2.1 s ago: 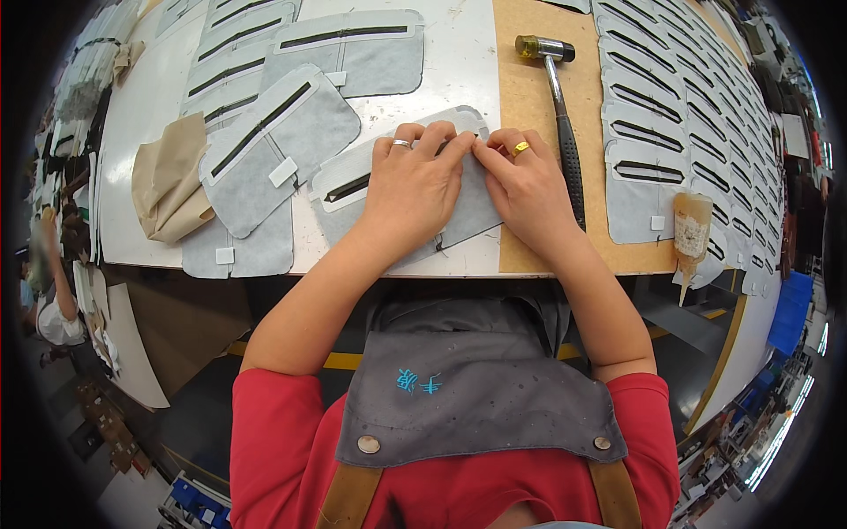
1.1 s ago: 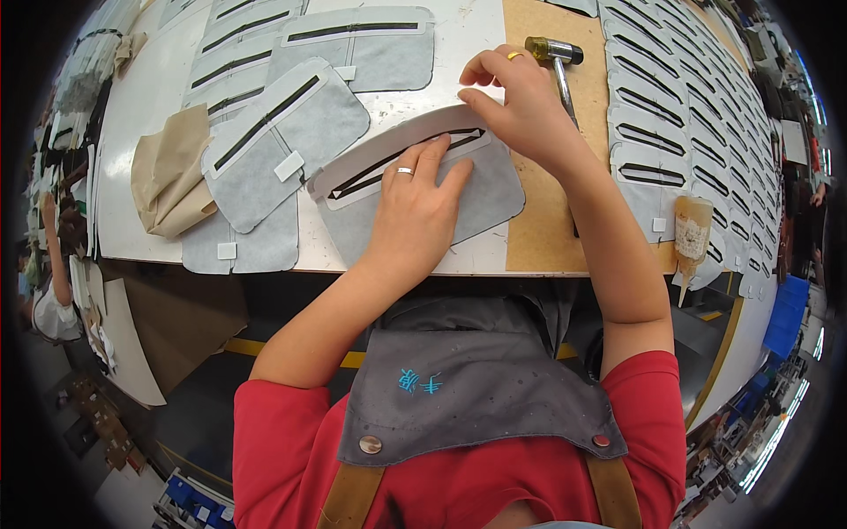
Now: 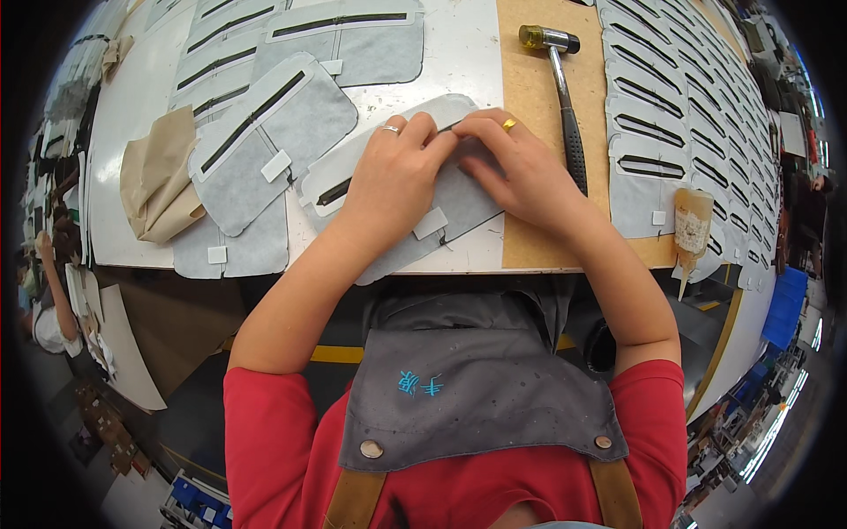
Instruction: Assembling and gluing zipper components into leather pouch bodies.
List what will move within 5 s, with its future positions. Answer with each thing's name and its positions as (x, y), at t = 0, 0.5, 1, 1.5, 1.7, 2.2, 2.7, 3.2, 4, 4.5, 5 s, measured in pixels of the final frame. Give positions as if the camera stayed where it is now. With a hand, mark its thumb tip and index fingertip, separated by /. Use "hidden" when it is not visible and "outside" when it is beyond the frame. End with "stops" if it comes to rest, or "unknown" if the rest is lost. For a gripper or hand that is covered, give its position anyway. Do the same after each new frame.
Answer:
grey pouch panel with zipper slot: (408, 188) (408, 187) (408, 188) (406, 190) (408, 190) (409, 190) (409, 190) (410, 188) (413, 188) (406, 188) (407, 125)
mallet with yellow head and black grip: (565, 106) (565, 106) (565, 106) (565, 106) (565, 106) (565, 106) (565, 106) (565, 106) (558, 116) (478, 175) (574, 108)
left hand: (431, 157)/(452, 141) (400, 179)/(428, 159) (382, 184)/(393, 164) (376, 195)/(394, 175) (377, 196)/(399, 171) (376, 198)/(401, 170) (360, 210)/(371, 187) (330, 231)/(338, 210) (385, 237)/(398, 215) (369, 157)/(372, 134) (414, 219)/(417, 221)
right hand: (473, 156)/(466, 132) (489, 160)/(462, 144) (432, 171)/(419, 154) (434, 184)/(416, 175) (436, 191)/(419, 179) (487, 159)/(468, 139) (414, 195)/(391, 180) (393, 218)/(372, 206) (551, 164)/(538, 95) (501, 196)/(468, 144) (568, 134)/(564, 104)

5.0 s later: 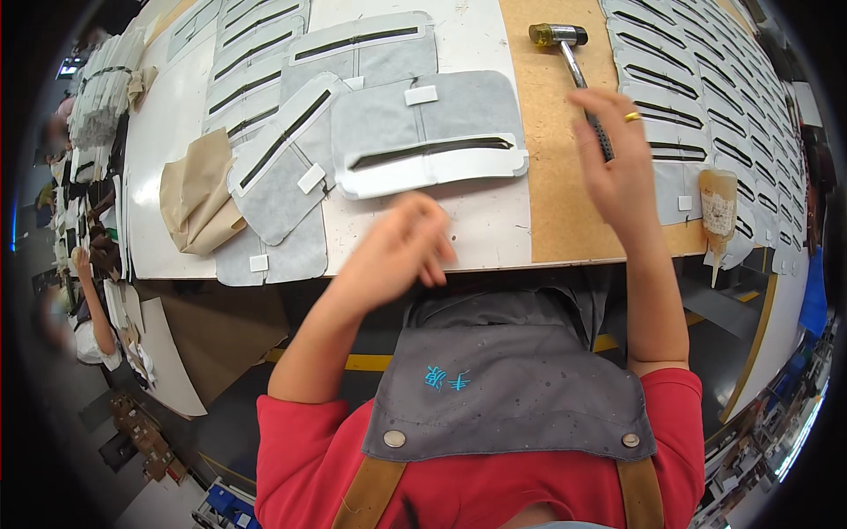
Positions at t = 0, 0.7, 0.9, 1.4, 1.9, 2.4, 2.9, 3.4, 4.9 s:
grey pouch panel with zipper slot: (427, 134) (423, 148) (423, 148) (423, 148) (421, 153) stops
left hand: (442, 222)/(446, 224) (463, 169)/(483, 161) (468, 170)/(485, 159) (439, 187)/(461, 170) (416, 202)/(421, 182) (412, 205)/(425, 190) (407, 220)/(429, 194) (403, 215)/(429, 189) (383, 239)/(397, 223)
right hand: (580, 127)/(573, 97) (517, 169)/(508, 161) (526, 159)/(523, 142) (501, 182)/(481, 164) (454, 197)/(450, 173) (453, 200)/(447, 189) (461, 210)/(444, 192) (514, 177)/(504, 160) (589, 94)/(590, 64)

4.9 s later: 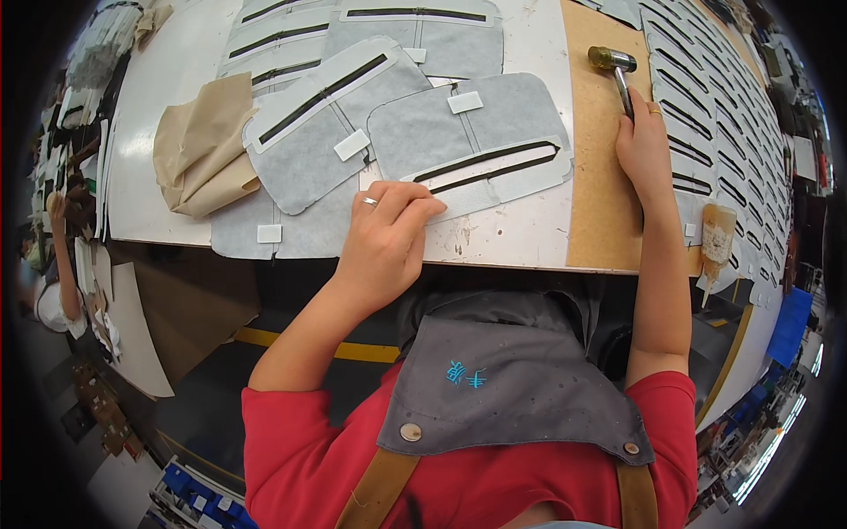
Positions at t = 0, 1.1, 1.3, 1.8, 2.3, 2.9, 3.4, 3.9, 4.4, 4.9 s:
mallet with yellow head and black grip: (631, 122) (546, 220) (543, 219) (537, 186) (623, 139) (624, 154) stops
translucent glue squeeze bottle: (716, 241) (716, 241) (716, 241) (716, 241) (716, 241) (713, 233) (720, 202) (669, 173) (668, 169) (664, 178)
left hand: (415, 222)/(436, 208) (421, 199)/(441, 179) (424, 208)/(450, 185) (416, 225)/(444, 209) (415, 233)/(438, 218) (510, 254)/(526, 248) (515, 172)/(515, 164) (516, 173)/(513, 173) stops
right hand: (621, 117)/(627, 91) (548, 245)/(533, 185) (546, 241)/(533, 178) (559, 224)/(524, 167) (609, 161)/(619, 110) (718, 232)/(711, 235) (738, 236)/(723, 173) (693, 205)/(661, 155) (682, 188)/(664, 152) (665, 197)/(663, 156)

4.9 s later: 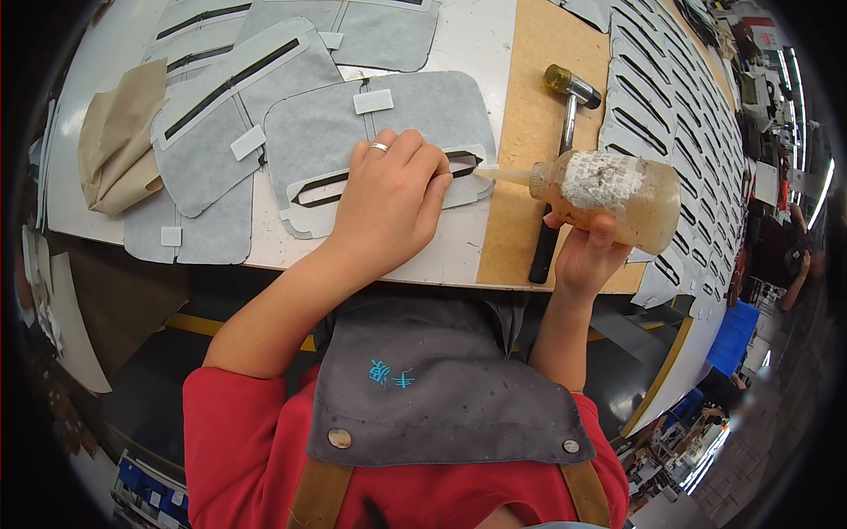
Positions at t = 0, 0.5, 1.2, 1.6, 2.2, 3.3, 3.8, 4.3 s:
grey pouch panel with zipper slot: (380, 152) (379, 151) (379, 153) (382, 151) (390, 143) (368, 172) stops
translucent glue squeeze bottle: (607, 194) (598, 198) (603, 148) (597, 145) (639, 171) (624, 159) (608, 143) (593, 145)
left hand: (438, 179)/(434, 179) (438, 179)/(434, 179) (440, 182)/(436, 180) (439, 181)/(436, 179) (395, 100)/(401, 76) (371, 293)/(378, 288) (421, 163)/(428, 145) (421, 162)/(427, 146)
right hand: (604, 220)/(610, 171) (590, 230)/(614, 176) (606, 171)/(600, 129) (593, 164)/(604, 126) (662, 188)/(623, 149) (648, 176)/(607, 136) (600, 150)/(587, 121) (575, 162)/(575, 128)

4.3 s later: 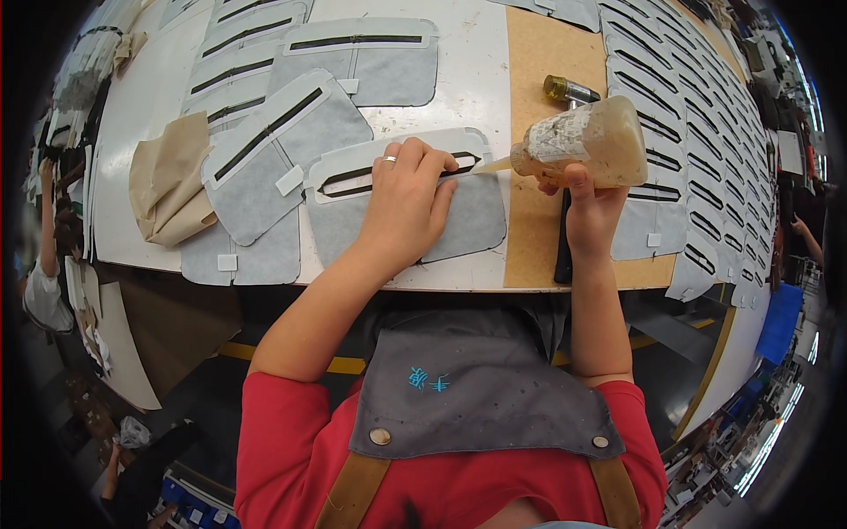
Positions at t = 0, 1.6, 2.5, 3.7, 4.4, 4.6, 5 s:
grey pouch panel with zipper slot: (405, 198) hidden (455, 147) (549, 26) stops
translucent glue squeeze bottle: (581, 145) (581, 126) (680, 243) stops
grey pouch panel with zipper slot: (357, 61) (357, 61) (357, 61) (350, 61) (437, 214) stops
right hand: (575, 164)/(577, 133) (555, 147)/(588, 108) (546, 200)/(554, 151) (436, 35)/(437, 26) (527, 152)/(532, 134) (518, 167)/(517, 144) (512, 179)/(508, 151)

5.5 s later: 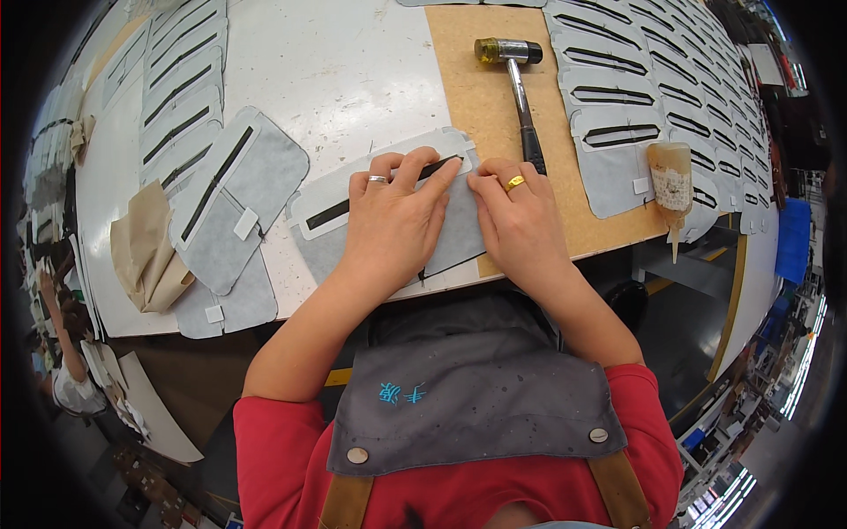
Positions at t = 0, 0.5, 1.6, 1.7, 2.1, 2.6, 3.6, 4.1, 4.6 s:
grey pouch panel with zipper slot: (389, 212) (392, 215) (409, 215) (411, 214) (409, 211) (405, 194) (392, 198) stops
left hand: (436, 201)/(454, 165) (314, 208)/(306, 171) (307, 209)/(305, 188) (307, 208)/(304, 187) (304, 203)/(300, 180) (300, 202)/(294, 184) (406, 194)/(407, 157) (415, 158)/(435, 140) (387, 172)/(402, 150)
right hand: (483, 200)/(477, 183) (474, 198)/(466, 178) (368, 249)/(325, 225) (365, 246)/(328, 225) (371, 234)/(326, 219) (372, 208)/(321, 214) (450, 115)/(442, 94) (464, 139)/(450, 129) (448, 160)/(431, 133)

